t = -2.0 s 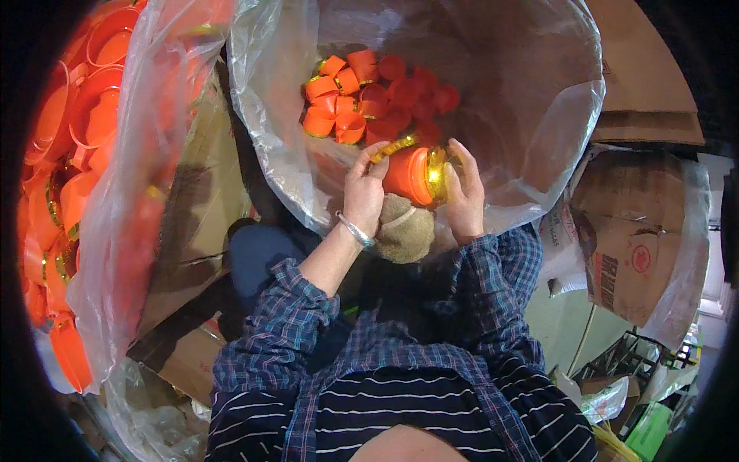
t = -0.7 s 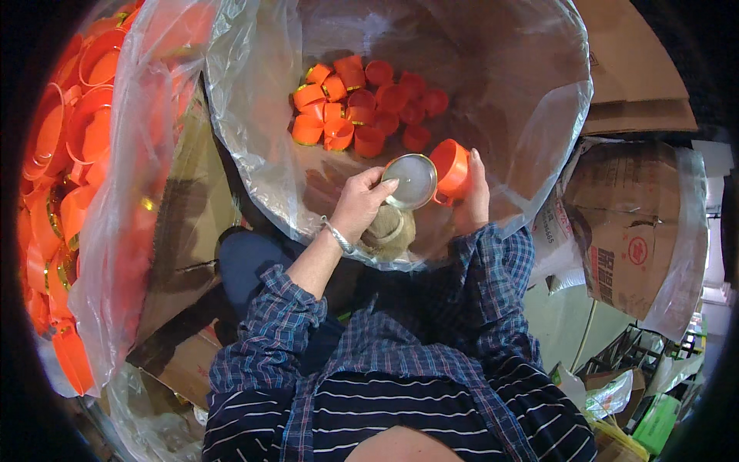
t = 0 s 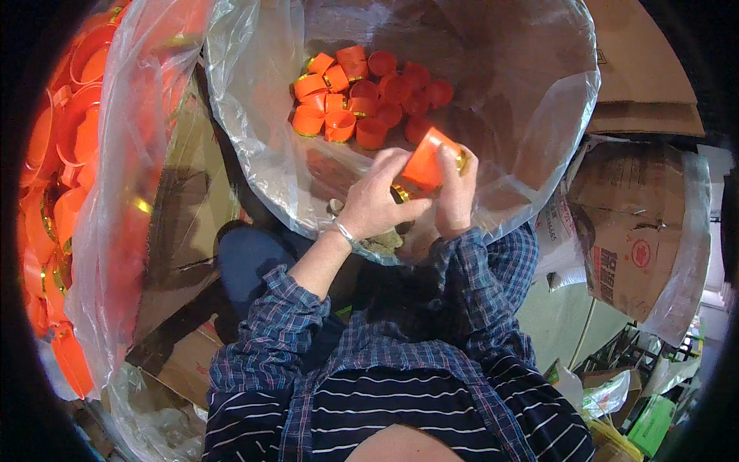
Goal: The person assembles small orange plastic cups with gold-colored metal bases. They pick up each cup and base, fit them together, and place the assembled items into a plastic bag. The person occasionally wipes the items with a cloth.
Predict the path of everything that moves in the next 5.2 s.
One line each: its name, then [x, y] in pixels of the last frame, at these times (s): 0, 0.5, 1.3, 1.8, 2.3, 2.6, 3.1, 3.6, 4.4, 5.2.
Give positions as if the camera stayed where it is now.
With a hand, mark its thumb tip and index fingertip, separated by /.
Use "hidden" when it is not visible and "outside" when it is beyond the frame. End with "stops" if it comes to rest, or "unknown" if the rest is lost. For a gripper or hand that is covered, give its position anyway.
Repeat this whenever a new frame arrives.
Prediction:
orange cup with gold base: [432, 159] [415, 169] [421, 164] [419, 154] [396, 148] [412, 146] [425, 154] [414, 174] [419, 161] [419, 150]
left hand: [425, 198]/[410, 155] [429, 205]/[400, 165] [420, 180]/[423, 185] [417, 181]/[403, 176] [389, 156]/[400, 159] [400, 159]/[403, 169] [425, 180]/[406, 146] [425, 203]/[399, 168] [411, 164]/[416, 172] [409, 162]/[413, 172]
right hand: [444, 149]/[452, 144] [441, 144]/[429, 137] [459, 135]/[431, 139] [453, 134]/[429, 137] [420, 128]/[412, 124] [443, 122]/[417, 128] [461, 130]/[435, 126] [438, 140]/[419, 145] [437, 148]/[441, 134] [470, 139]/[431, 131]

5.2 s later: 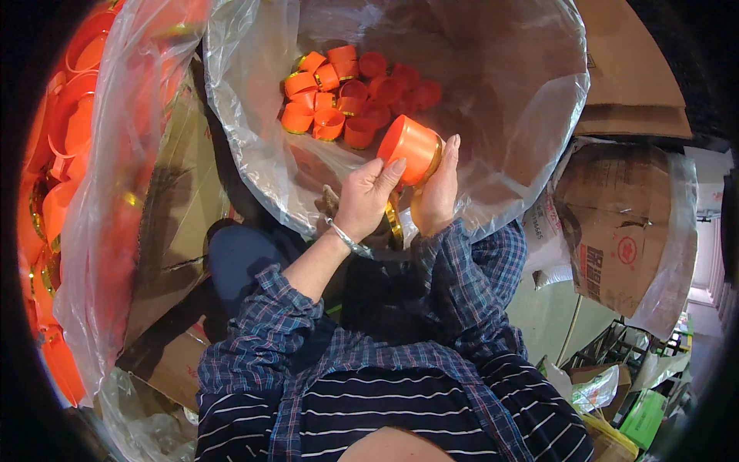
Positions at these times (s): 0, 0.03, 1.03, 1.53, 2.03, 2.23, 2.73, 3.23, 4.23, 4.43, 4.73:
orange cup with gold base: [410, 150] [409, 150] [405, 164] [411, 167] [405, 174] [415, 178] [406, 183] [427, 174] [353, 91] stops
left hand: [400, 162]/[403, 172] [400, 162]/[403, 172] [417, 195]/[388, 149] [412, 198]/[386, 162] [415, 200]/[383, 173] [421, 207]/[392, 176] [414, 207]/[388, 181] [422, 191]/[419, 191] [371, 151]/[368, 154] [387, 178]/[385, 181] [408, 194]/[402, 191]
right hand: [460, 140]/[422, 131] [458, 139]/[420, 131] [429, 138]/[418, 137] [440, 143]/[427, 137] [426, 145]/[410, 152] [436, 150]/[421, 152] [417, 156]/[408, 162] [461, 136]/[428, 143] [418, 94]/[423, 102] [418, 115]/[428, 109] [411, 113]/[425, 105]

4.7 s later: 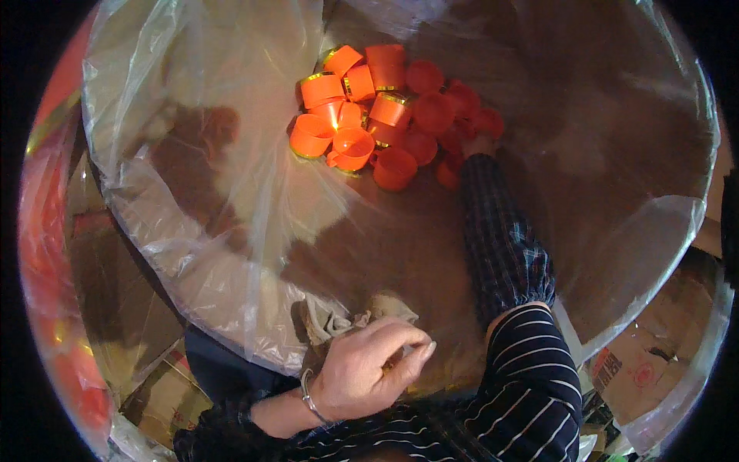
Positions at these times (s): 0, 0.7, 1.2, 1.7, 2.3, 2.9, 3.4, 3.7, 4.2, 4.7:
orange cup with gold base: [390, 111] [390, 111] [390, 111] [390, 111] [390, 111] [390, 111] [390, 111] [382, 116] [483, 131] hidden
orange cup with gold base: [488, 124] [530, 111] [487, 160] hidden hidden hidden hidden hidden hidden hidden
left hand: [427, 349]/[422, 339] [430, 355]/[426, 345] [438, 353]/[435, 348] [443, 356]/[437, 345] [437, 357]/[435, 349] [438, 353]/[436, 346] [437, 363]/[435, 355] [437, 365]/[435, 356] [441, 369]/[438, 358] [440, 374]/[437, 364]
right hand: [461, 138]/[480, 130] [492, 135]/[490, 126] [437, 150]/[440, 147] [461, 137]/[456, 135] [430, 120]/[437, 103] [464, 140]/[460, 141] [515, 138]/[500, 131] [394, 136]/[398, 122] [491, 148]/[499, 135] [448, 114]/[463, 108]

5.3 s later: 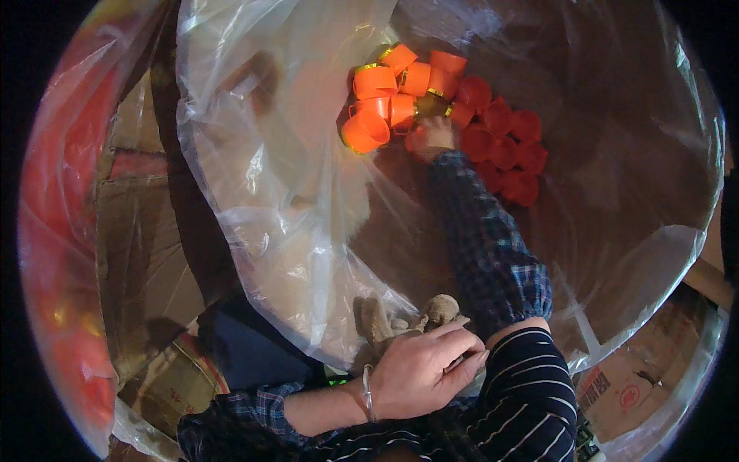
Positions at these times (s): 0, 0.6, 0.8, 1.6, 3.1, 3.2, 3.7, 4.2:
orange cup with gold base: [364, 132] [364, 132] [364, 132] [362, 139] [410, 172] [424, 178] hidden hidden
left hand: [479, 358]/[475, 350] [483, 351]/[480, 342] [486, 348]/[483, 340] [482, 345]/[477, 335] [489, 346]/[483, 335] [490, 342]/[483, 334] [472, 341]/[467, 333] [485, 346]/[474, 343]
right hand: [414, 134]/[423, 123] [422, 77]/[439, 61] [427, 97]/[439, 95] [348, 131]/[353, 116] [438, 159]/[432, 165] [461, 157]/[454, 162] [377, 105]/[395, 95] [382, 129]/[390, 114]

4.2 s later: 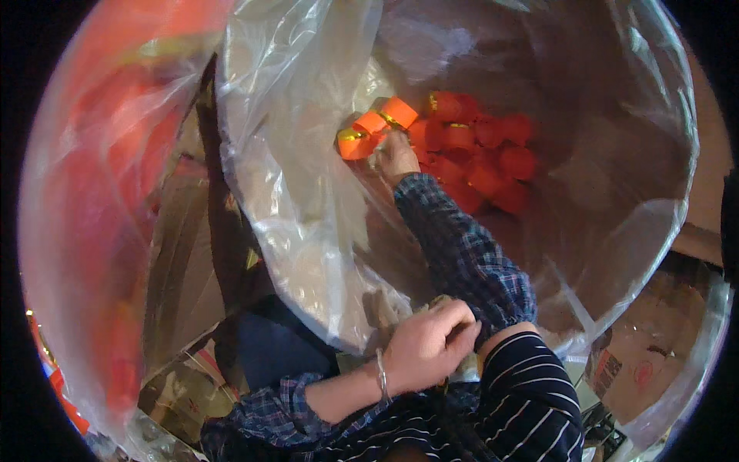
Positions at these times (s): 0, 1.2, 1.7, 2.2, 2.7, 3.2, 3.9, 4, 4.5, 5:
round gold metal base: hidden hidden hidden [569, 349] [615, 260] outside hidden hidden hidden hidden
beige wiping cloth: [398, 312] hidden [378, 357] [379, 444] [323, 444] hidden hidden hidden hidden hidden
open plastic bag of orange cups: [92, 191] [92, 191] [92, 191] [92, 191] [92, 191] [71, 192] hidden hidden hidden hidden
left hand: [477, 331]/[468, 330] [390, 256]/[397, 254] [367, 303]/[369, 297] [393, 394]/[381, 400] [217, 430]/[239, 418] [146, 372]/[158, 366] unknown
right hand: [375, 151]/[381, 136] [393, 332]/[396, 290] [407, 346]/[402, 324] [575, 353]/[561, 342] [616, 261]/[605, 258] outside unknown

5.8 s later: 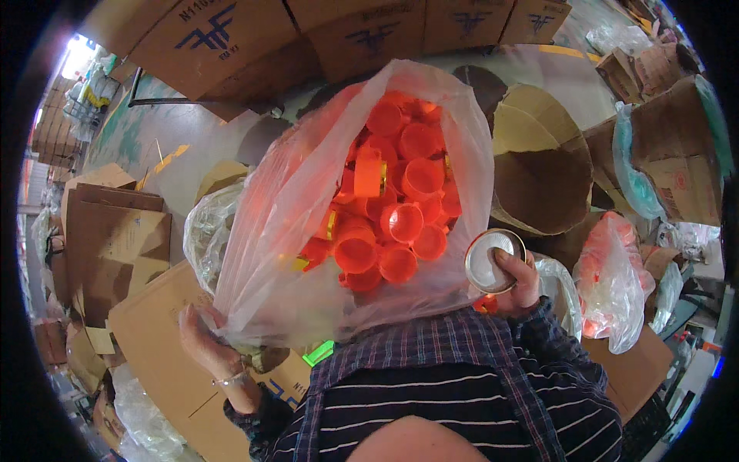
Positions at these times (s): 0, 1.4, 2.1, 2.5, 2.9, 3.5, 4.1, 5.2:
round gold metal base: [495, 261] [496, 300] [498, 396] [477, 374] [443, 367] [537, 380] [613, 297] [551, 393]
beige wiping cloth: [263, 356] [265, 303] [416, 355] [371, 345] [344, 320] [413, 353] [587, 285] [519, 330]
open plastic bag of orange cups: [369, 208] [378, 178] stops
plastic-lined cardboard bin: [537, 298] [537, 298] [514, 334] [502, 337] [469, 319] [478, 328] [497, 313] [497, 313]
bunched plastic bag of orange cups: [612, 281] [612, 281] [612, 281] [612, 281] [612, 281] [612, 281] [615, 278] [583, 291]
left hand: [182, 313]/[195, 318] [238, 276]/[250, 286] [445, 338]/[425, 330] [392, 319]/[384, 316] [368, 292]/[356, 288] [425, 330]/[423, 322] [604, 270]/[607, 250] [522, 297]/[515, 288]
right hand: [497, 256]/[483, 243] [500, 297]/[491, 290] [491, 401]/[499, 397] [482, 374]/[479, 373] [448, 366]/[442, 367] [540, 379]/[543, 374] [617, 304]/[618, 296] [556, 387]/[558, 382]

